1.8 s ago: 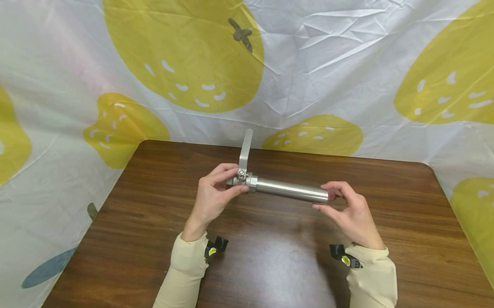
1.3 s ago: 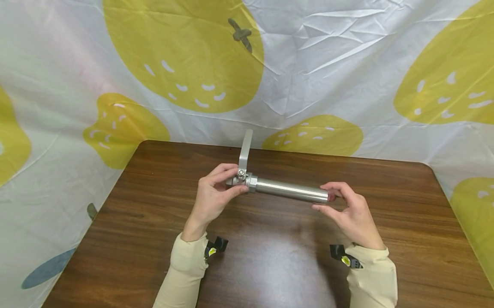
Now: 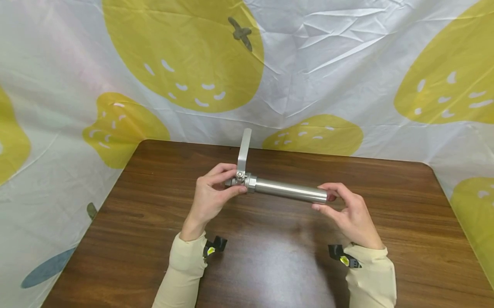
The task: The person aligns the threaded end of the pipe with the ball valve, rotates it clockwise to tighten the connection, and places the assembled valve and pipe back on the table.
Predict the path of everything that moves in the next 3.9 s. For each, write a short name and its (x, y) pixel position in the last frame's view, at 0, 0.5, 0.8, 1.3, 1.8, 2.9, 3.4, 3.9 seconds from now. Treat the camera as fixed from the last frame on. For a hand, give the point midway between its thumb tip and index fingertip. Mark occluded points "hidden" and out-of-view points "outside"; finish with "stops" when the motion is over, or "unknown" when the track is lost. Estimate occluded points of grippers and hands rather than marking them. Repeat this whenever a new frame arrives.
steel ball valve with lever handle: (241, 180) (240, 180) (241, 180) (243, 181) (246, 182) (248, 195) (249, 198) hidden
threaded stainless steel pipe: (293, 191) (292, 190) (292, 190) (292, 191) (291, 190) (287, 202) (287, 205) hidden
left hand: (246, 180) (246, 181) (246, 181) (248, 180) (251, 181) (251, 193) (252, 194) unknown
right hand: (315, 197) (313, 196) (314, 196) (311, 195) (309, 193) (303, 200) (303, 204) unknown

